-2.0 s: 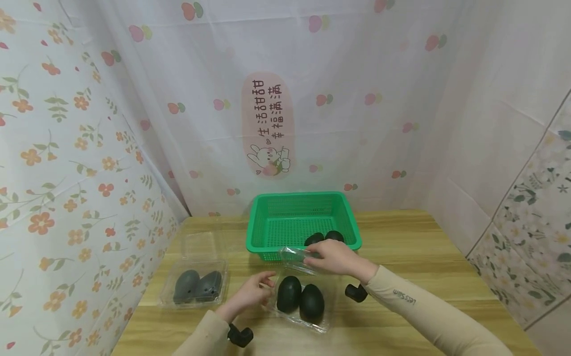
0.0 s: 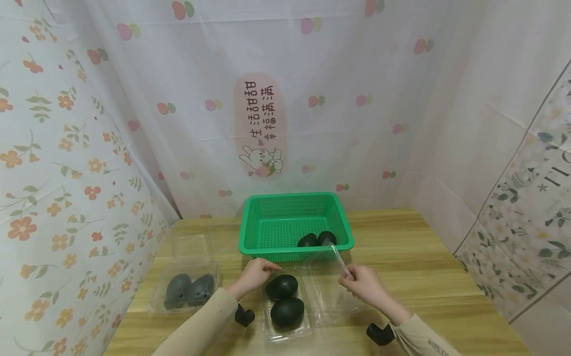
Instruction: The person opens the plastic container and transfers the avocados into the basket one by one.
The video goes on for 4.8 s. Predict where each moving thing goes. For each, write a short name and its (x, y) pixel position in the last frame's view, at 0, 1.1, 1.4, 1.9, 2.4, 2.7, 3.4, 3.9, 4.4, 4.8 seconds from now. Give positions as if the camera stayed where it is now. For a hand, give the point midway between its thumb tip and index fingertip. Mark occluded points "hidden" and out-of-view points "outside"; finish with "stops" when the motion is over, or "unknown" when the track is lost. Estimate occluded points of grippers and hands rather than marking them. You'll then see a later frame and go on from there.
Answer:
left hand: (278, 273) (278, 268) (279, 268) (264, 270) (261, 280) (264, 284) stops
right hand: (344, 281) (350, 296) (350, 298) (356, 300) (355, 303) (354, 303) (350, 290) (327, 286) (309, 286) (295, 292)

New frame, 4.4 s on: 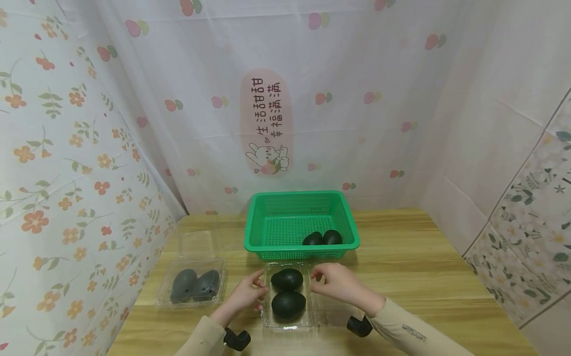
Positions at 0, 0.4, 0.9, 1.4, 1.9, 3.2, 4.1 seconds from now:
right hand: (314, 285) (299, 291) (291, 298) (286, 305) (284, 306) (280, 310) (280, 308)

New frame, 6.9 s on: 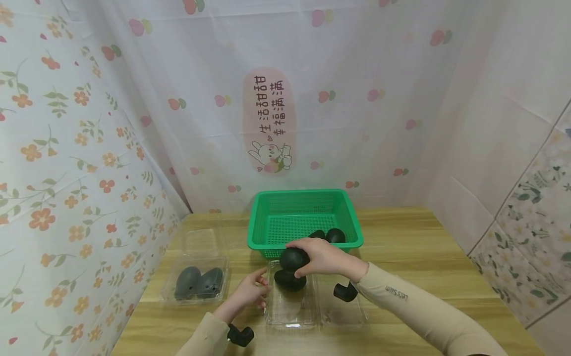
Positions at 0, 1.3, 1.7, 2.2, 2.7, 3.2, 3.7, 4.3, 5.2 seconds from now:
dark green avocado: (294, 260) (293, 231) (293, 227) (294, 225) (293, 225) (291, 226) (290, 228) (290, 234) (292, 237)
right hand: (293, 261) (291, 232) (291, 227) (292, 225) (291, 224) (290, 225) (288, 228) (289, 234) (292, 238)

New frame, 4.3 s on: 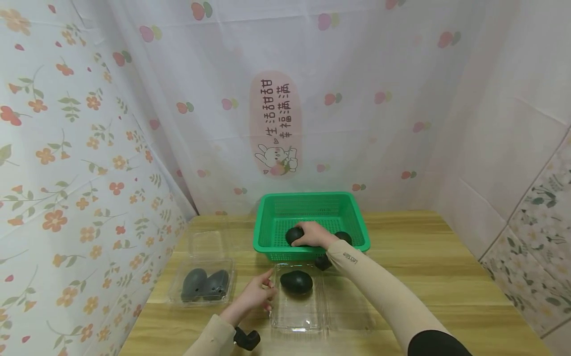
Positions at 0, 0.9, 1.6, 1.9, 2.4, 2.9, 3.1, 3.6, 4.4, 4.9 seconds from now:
right hand: (295, 237) (298, 240) (299, 241) (299, 241) (299, 241) (301, 235) (302, 233) (297, 240) (291, 267) (291, 279)

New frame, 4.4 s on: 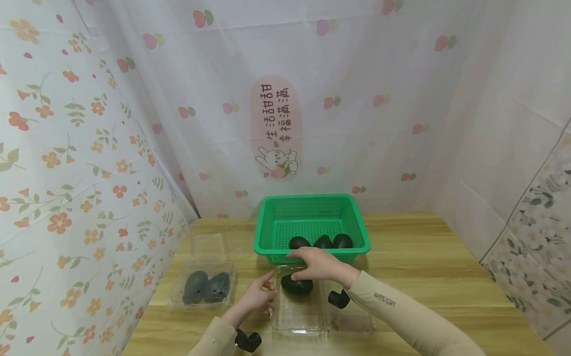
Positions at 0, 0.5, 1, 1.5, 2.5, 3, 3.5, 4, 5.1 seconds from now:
dark green avocado: (297, 284) (297, 284) (294, 283) (293, 284) (291, 288) (291, 287) (291, 284) (293, 279) (294, 268)
right hand: (291, 268) (291, 280) (292, 282) (291, 286) (292, 292) (292, 291) (292, 289) (292, 284) (293, 272)

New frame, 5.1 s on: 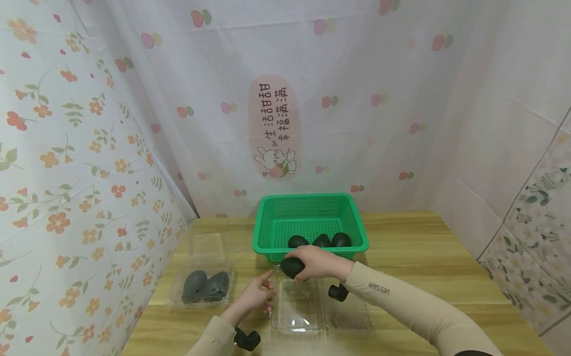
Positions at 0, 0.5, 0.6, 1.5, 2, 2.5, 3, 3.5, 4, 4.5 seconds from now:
dark green avocado: (293, 267) (292, 261) (292, 259) (287, 246) (283, 240) (281, 236) (280, 231) stops
right hand: (292, 271) (291, 264) (290, 262) (285, 249) (281, 242) (279, 237) (278, 231) (277, 228) stops

